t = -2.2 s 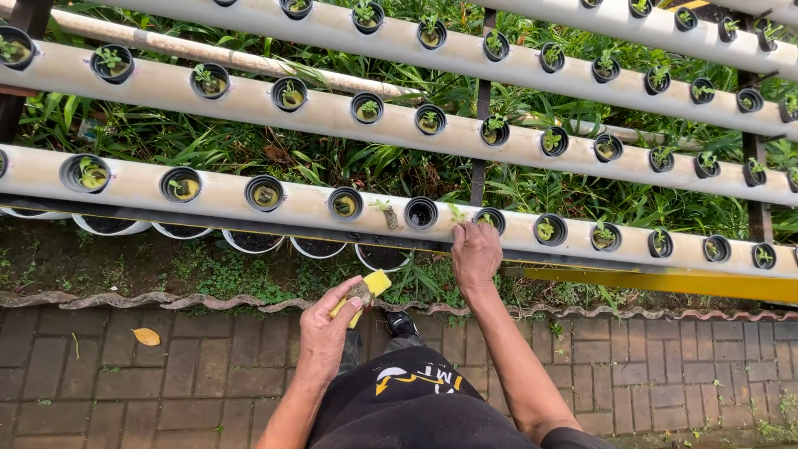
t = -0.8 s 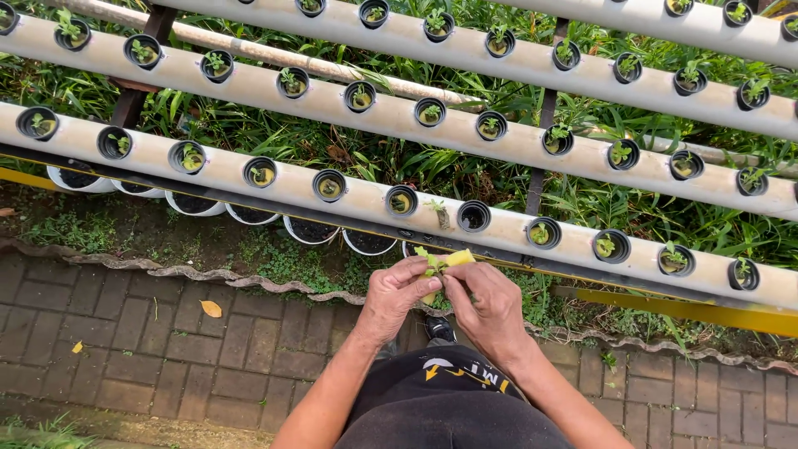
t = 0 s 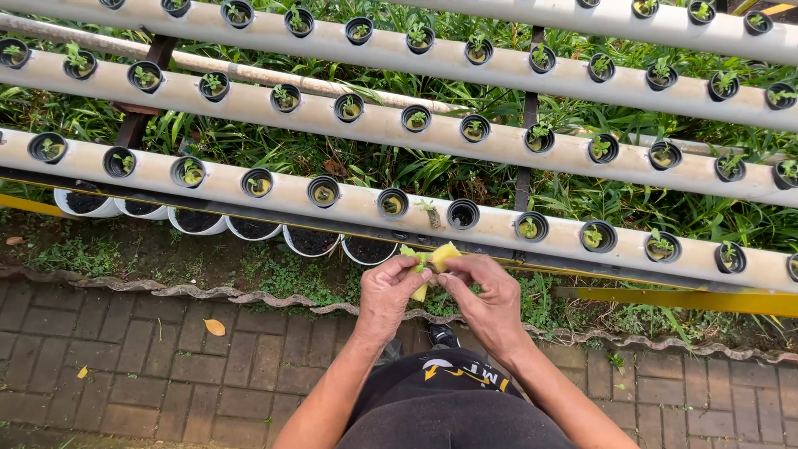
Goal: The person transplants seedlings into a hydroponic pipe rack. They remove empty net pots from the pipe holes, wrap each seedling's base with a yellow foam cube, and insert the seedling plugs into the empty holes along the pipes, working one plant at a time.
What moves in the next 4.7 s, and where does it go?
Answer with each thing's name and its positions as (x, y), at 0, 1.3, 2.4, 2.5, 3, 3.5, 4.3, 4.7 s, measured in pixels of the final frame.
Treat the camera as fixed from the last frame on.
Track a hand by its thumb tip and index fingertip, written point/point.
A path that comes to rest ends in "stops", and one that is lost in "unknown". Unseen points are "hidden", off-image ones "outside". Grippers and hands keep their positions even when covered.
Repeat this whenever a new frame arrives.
black net pot: (463, 215) (463, 215) (463, 215) (463, 215) (460, 221) (480, 234) (478, 268) (484, 262)
yellow foam strip: (435, 264) (432, 262) (488, 260) (497, 268) (525, 255) (527, 234) (476, 264) (486, 257)
green seedling with root plug: (418, 261) (418, 248) (497, 252) (507, 262) (535, 254) (545, 232) (479, 257) (493, 248)
left hand: (427, 275)/(425, 265) (419, 267)/(414, 243) (469, 274)/(483, 252) (477, 282)/(490, 264) (448, 234)/(454, 215) (474, 256)/(486, 202) (474, 290)/(485, 218) (474, 296)/(471, 228)
right hand: (443, 279)/(440, 266) (437, 262)/(434, 250) (481, 272)/(488, 255) (495, 280)/(497, 262) (533, 268)/(540, 248) (536, 247)/(540, 228) (483, 275)/(484, 253) (490, 270)/(488, 264)

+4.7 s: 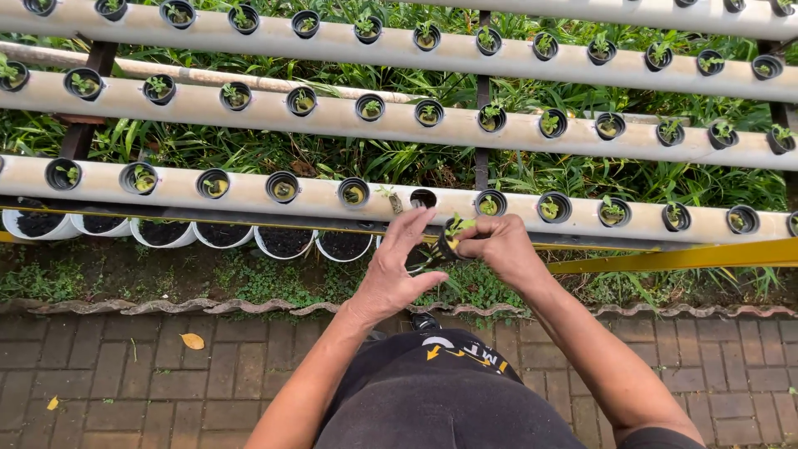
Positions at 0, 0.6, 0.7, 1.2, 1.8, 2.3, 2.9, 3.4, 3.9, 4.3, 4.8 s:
black net pot: (451, 243) (434, 250) (432, 254) (425, 256) (414, 257) (407, 256) (428, 231) (439, 184) (431, 206) stops
black net pot: (353, 192) (353, 192) (353, 192) (353, 192) (353, 192) (353, 192) (353, 192) (353, 192) (353, 192) (367, 198) (356, 239)
yellow foam strip: (454, 239) (429, 251) (422, 257) (428, 257) (410, 265) (398, 263) (424, 232) (436, 187) (431, 200) (427, 211) (427, 211)
yellow foam strip: (353, 195) (353, 195) (353, 195) (353, 195) (353, 195) (353, 195) (353, 195) (353, 195) (353, 195) (368, 197) (359, 236)
green seedling with root plug: (459, 229) (435, 239) (430, 249) (433, 248) (415, 258) (403, 258) (431, 226) (437, 184) (430, 206) stops
left hand: (443, 277)/(433, 209) (440, 275)/(431, 233) (430, 270)/(426, 233) (423, 271)/(419, 235) (421, 282)/(422, 246) (418, 281)/(423, 246) (425, 263)/(435, 246) (349, 334)/(341, 316) (375, 238)/(356, 203) (378, 213)/(354, 177) (370, 259)/(338, 220)
right hand: (459, 252)/(456, 246) (454, 252)/(450, 246) (441, 256)/(439, 248) (427, 259)/(431, 254) (439, 289)/(436, 253) (430, 292)/(413, 267) (445, 254)/(439, 236) (445, 208)/(441, 191) (411, 233)/(413, 217) (408, 237)/(404, 228) (385, 226)/(375, 224)

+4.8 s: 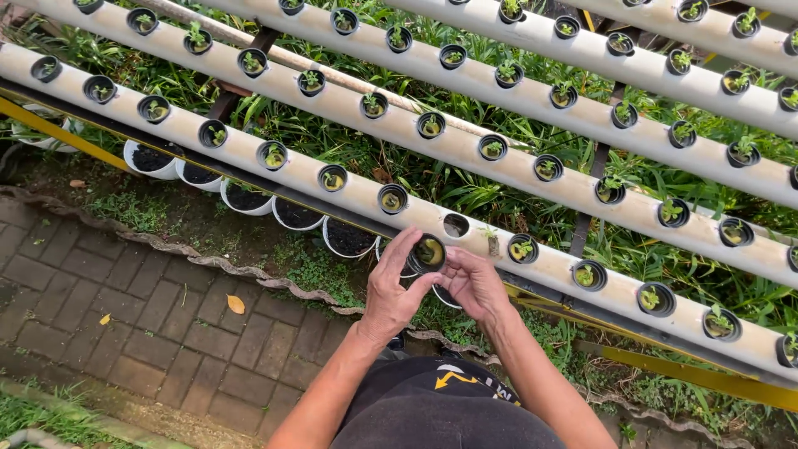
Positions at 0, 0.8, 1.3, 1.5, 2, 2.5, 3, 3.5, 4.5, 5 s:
black net pot: (426, 253) (420, 276) (414, 275) (427, 261) (450, 216) (438, 210) stops
yellow foam strip: (429, 252) (407, 281) (410, 286) (401, 270) (377, 287) (402, 272) (414, 279) (408, 282) (428, 281) (427, 280)
grey-brown rockwool plug: hidden hidden hidden hidden (371, 284) (404, 261) (424, 268) (434, 272) (438, 280) (438, 279)
left hand: (436, 276)/(420, 231) (412, 291)/(402, 269) (405, 290)/(402, 275) (393, 281)/(390, 265) (366, 289)/(370, 259) (407, 284)/(409, 251) (425, 294)/(423, 254) (428, 292)/(431, 259) (431, 284)/(438, 261) (428, 278)/(437, 262)
right hand: (453, 249)/(443, 245) (443, 268)/(427, 269) (411, 275)/(418, 261) (444, 246)/(442, 245) (448, 217)/(447, 201) (415, 276)/(414, 252) (421, 286)/(432, 269) (442, 281)/(436, 282) (453, 286)/(447, 258) (450, 293)/(448, 276)

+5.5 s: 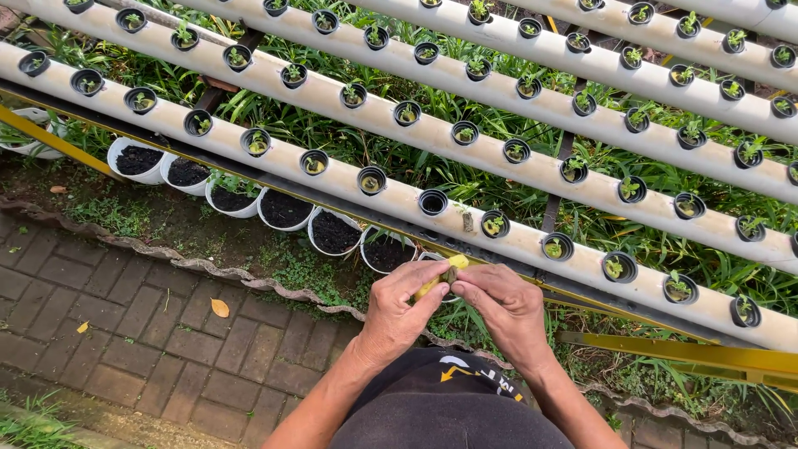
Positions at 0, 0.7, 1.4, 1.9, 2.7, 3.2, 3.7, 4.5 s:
yellow foam strip: (440, 276) (431, 280) (422, 285) (408, 289) (396, 294) (410, 273) (396, 270) (401, 281)
green seedling with root plug: (466, 217) (466, 217) (466, 217) (466, 217) (466, 217) (466, 217) (466, 217) (476, 231)
grey-brown rockwool plug: (448, 276) (445, 277) (437, 278) (429, 282) (404, 287) (420, 266) (470, 274) (528, 252)
left hand: (444, 287)/(446, 263) (442, 287)/(441, 263) (432, 284)/(434, 266) (425, 289)/(428, 275) (404, 297)/(401, 282) (418, 280)/(415, 263) (400, 272)/(398, 258) (403, 285)/(402, 269)
right hand: (459, 290)/(456, 275) (460, 293)/(455, 279) (446, 288)/(444, 283) (440, 289)/(433, 285) (480, 242)/(486, 235) (438, 279)/(439, 263) (480, 281)/(476, 281) (480, 251)/(483, 247)

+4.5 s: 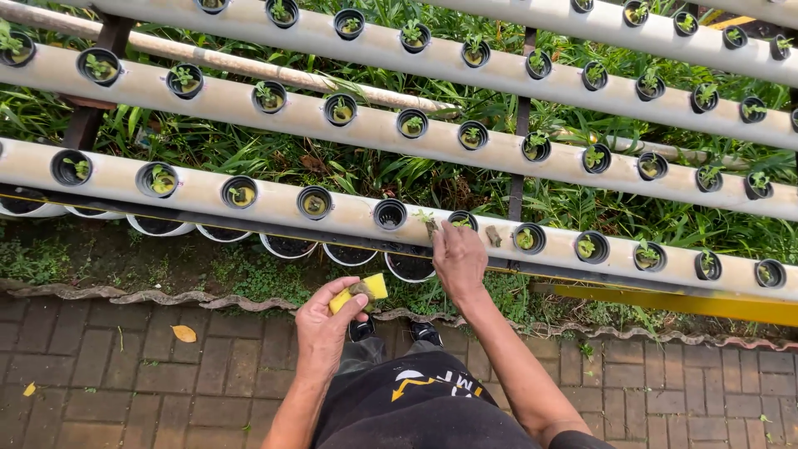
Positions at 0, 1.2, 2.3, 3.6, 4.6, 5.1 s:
yellow foam strip: (359, 293) (385, 278) (392, 285) (396, 288) (398, 291) (404, 267)
green seedling with root plug: (429, 223) (379, 277) (390, 288) (388, 293) (395, 297) (398, 266)
left hand: (362, 298)/(358, 279) (388, 283)/(390, 266) (398, 294)/(395, 276) (397, 292)/(395, 282) (395, 301)/(394, 270) (394, 278)/(390, 266)
right hand: (438, 233)/(440, 227) (397, 287)/(402, 281) (410, 299)/(412, 291) (421, 297)/(418, 290) (410, 310)/(409, 263) (409, 273)/(408, 262)

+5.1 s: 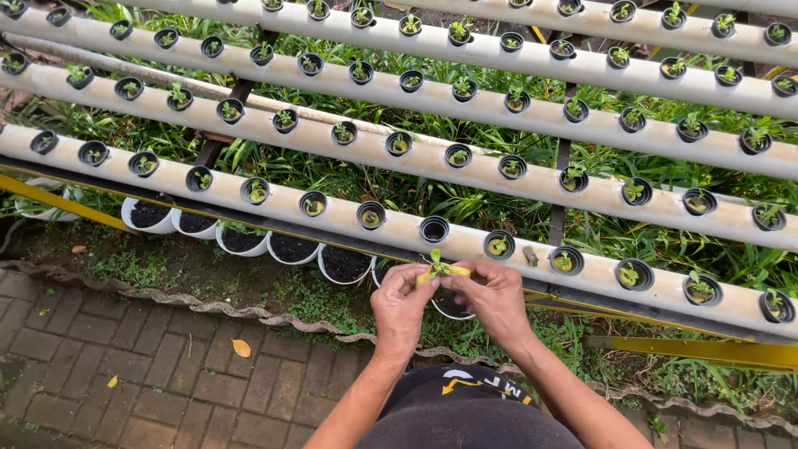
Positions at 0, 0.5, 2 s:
yellow foam strip: (443, 273) (444, 285) (466, 232)
green seedling with root plug: (438, 266) (443, 266) (471, 227)
left hand: (433, 282)/(430, 271) (440, 286)/(433, 255) (435, 253)/(424, 219)
right hand: (447, 279)/(447, 270) (456, 282)/(450, 282) (473, 241)/(472, 229)

